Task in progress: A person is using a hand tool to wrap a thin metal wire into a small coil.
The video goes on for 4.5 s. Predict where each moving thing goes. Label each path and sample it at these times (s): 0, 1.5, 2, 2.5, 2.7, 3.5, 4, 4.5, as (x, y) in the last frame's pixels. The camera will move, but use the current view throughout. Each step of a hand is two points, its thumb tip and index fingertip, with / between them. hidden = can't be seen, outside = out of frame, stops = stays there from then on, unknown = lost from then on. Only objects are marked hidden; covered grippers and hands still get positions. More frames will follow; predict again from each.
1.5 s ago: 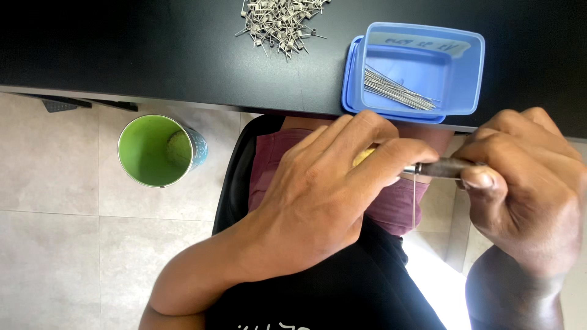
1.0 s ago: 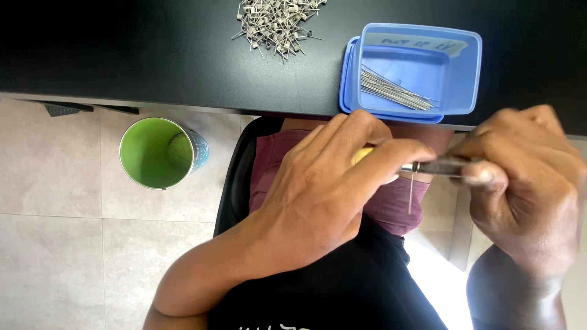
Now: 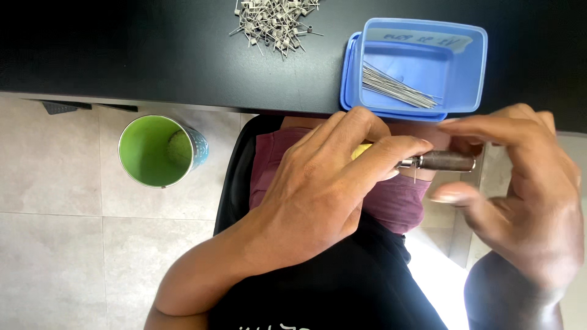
yellow-handled winding tool: (374, 155) (332, 177) (351, 206) (356, 219) (355, 220) (342, 171) (356, 174) (379, 172)
dark metal winding sleeve: (447, 162) hidden (505, 129) (470, 177) (469, 180) (458, 183) (432, 174) (442, 168)
thin metal wire: hidden hidden (413, 169) (398, 225) (398, 225) (371, 127) (387, 130) (412, 171)
left hand: (359, 157)/(421, 142) (345, 177)/(343, 164) (370, 217)/(383, 207) (380, 234)/(386, 220) (380, 236)/(386, 224) (361, 180)/(380, 166) (376, 187)/(393, 158) (399, 175)/(401, 160)
right hand: (436, 203)/(453, 126) (420, 94)/(431, 86) (440, 174)/(446, 170) (406, 222)/(409, 222) (404, 223)/(409, 222) (445, 204)/(435, 165) (422, 218)/(463, 172) (474, 172)/(456, 177)

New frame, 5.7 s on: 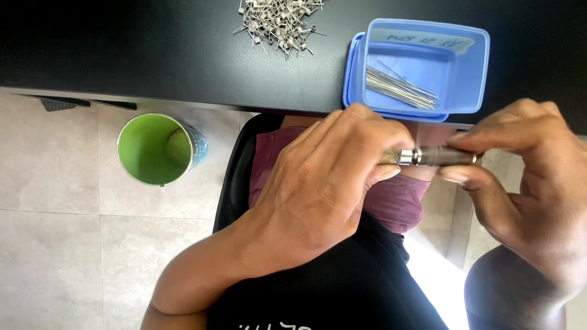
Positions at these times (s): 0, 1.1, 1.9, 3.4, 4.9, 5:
yellow-handled winding tool: (386, 158) (383, 154) (216, 59) (356, 207) (351, 170) (357, 172)
dark metal winding sleeve: (447, 157) (448, 159) hidden hidden (453, 168) (449, 174)
thin metal wire: hidden hidden hidden (406, 204) (385, 122) (391, 124)
left hand: (399, 157)/(399, 149) (399, 165)/(399, 145) (216, 8)/(189, 47) (379, 220)/(383, 210) (376, 180)/(389, 168) (383, 185)/(396, 166)
right hand: (443, 169)/(472, 136) (437, 174)/(439, 156) (418, 92)/(433, 76) (414, 195)/(420, 201) (436, 187)/(480, 152) (428, 197)/(481, 165)

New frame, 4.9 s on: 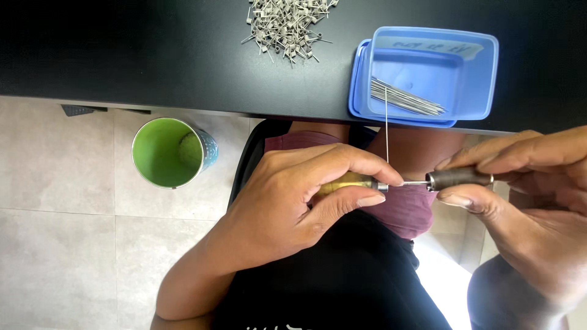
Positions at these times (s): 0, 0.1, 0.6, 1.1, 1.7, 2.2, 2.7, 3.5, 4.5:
yellow-handled winding tool: (354, 182) (359, 185) (389, 192) (404, 181) (384, 172) (383, 169) (382, 168) (354, 144) (350, 183)
thin metal wire: (387, 136) (393, 138) (417, 208) (427, 182) (426, 203) (425, 192) (428, 178) (395, 152) hidden
left hand: (378, 194)/(392, 181) (385, 199)/(398, 179) (414, 205)/(420, 172) (405, 177)/(423, 170) (413, 168)/(436, 167) (404, 162)/(434, 161) (398, 157)/(435, 157) (381, 121)/(344, 128) (365, 177)/(371, 178)
right hand: (442, 198)/(486, 163) (433, 208)/(487, 176) (469, 204)/(476, 178) (476, 194)/(464, 172) (491, 191)/(469, 199) (471, 197)/(451, 170) (497, 178)/(444, 154) (448, 190)/(484, 157) (441, 109)/(453, 101)

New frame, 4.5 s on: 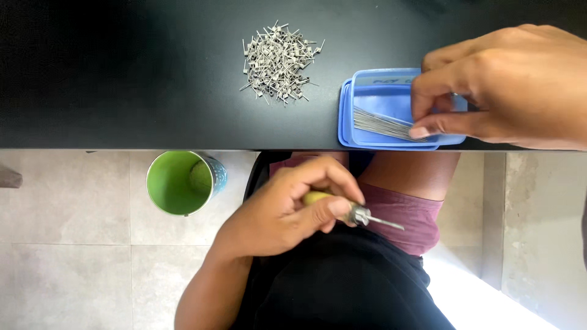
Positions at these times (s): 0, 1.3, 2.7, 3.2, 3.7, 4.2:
yellow-handled winding tool: (337, 207) (367, 257) (349, 208) (361, 211) (381, 200) (362, 187)
dark metal winding sleeve: hidden hidden (455, 196) (432, 205) (433, 194) (436, 188)
thin metal wire: hidden (409, 248) (374, 167) (387, 171) (403, 196) (404, 191)
left hand: (348, 201)/(356, 201) (381, 274)/(405, 265) (368, 216)/(385, 199) (379, 224)/(391, 194) (371, 192)/(391, 188) (379, 182)/(398, 175)
right hand: (421, 132)/(431, 123) (413, 246)/(418, 244) (451, 210)/(485, 184) (445, 221)/(449, 199) (431, 226)/(439, 171) (423, 221)/(452, 165)

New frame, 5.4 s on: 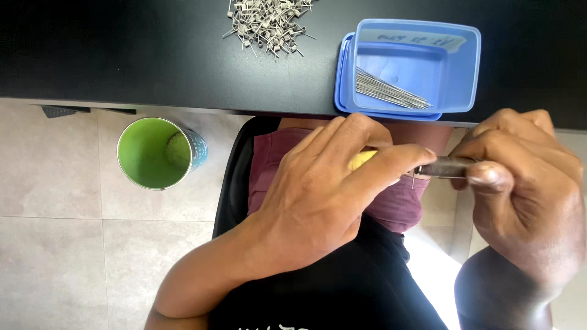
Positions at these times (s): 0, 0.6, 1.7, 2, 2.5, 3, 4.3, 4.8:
yellow-handled winding tool: (369, 160) (373, 153) (324, 176) (346, 195) (348, 225) (354, 238) (361, 177) (379, 167)
dark metal winding sleeve: (448, 168) (447, 164) (491, 99) (503, 81) (481, 118) (455, 161) (438, 172) (439, 167)
thin metal wire: (414, 176) (417, 162) hidden hidden hidden hidden hidden hidden
thin metal wire: hidden hidden hidden hidden (411, 231) (417, 235) (395, 202) (404, 167)
left hand: (379, 154)/(421, 153) (402, 174)/(373, 141) (340, 172)/(327, 166) (361, 215)/(373, 194) (385, 241)/(393, 233) (384, 269)/(409, 265) (385, 187)/(390, 160) (382, 166)/(402, 147)
right hand: (474, 173)/(458, 182) (443, 178)/(434, 171) (419, 95)/(429, 87) (434, 133)/(438, 126) (427, 222)/(420, 218) (431, 236)/(416, 228) (453, 186)/(453, 165) (449, 187)/(447, 160)

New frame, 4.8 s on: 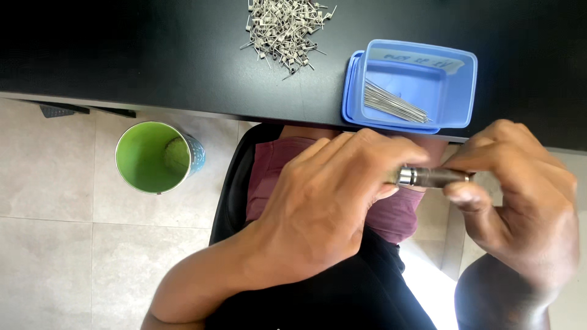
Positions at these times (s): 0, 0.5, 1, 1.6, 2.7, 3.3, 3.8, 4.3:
yellow-handled winding tool: (391, 175) (397, 176) (373, 169) (374, 164) (224, 76) (349, 200) (360, 227) (370, 238)
dark metal winding sleeve: (443, 178) (448, 176) (445, 176) (445, 173) hidden hidden (501, 194) (484, 193)
thin metal wire: (412, 177) (416, 177) (413, 191) (414, 179) hidden hidden hidden hidden
thin metal wire: hidden hidden hidden hidden hidden (406, 102) (421, 244) (416, 239)
left hand: (393, 175)/(414, 158) (392, 164)/(423, 157) (383, 160)/(425, 160) (378, 156)/(421, 153) (237, 34)/(203, 64) (371, 201)/(365, 198) (388, 238)/(395, 234) (396, 262)/(401, 248)
right hand: (453, 197)/(449, 172) (467, 184)/(457, 187) (468, 181)/(460, 191) (461, 205)/(433, 151) (422, 93)/(425, 91) (420, 112)/(435, 108) (443, 236)/(439, 231) (427, 239)/(421, 230)

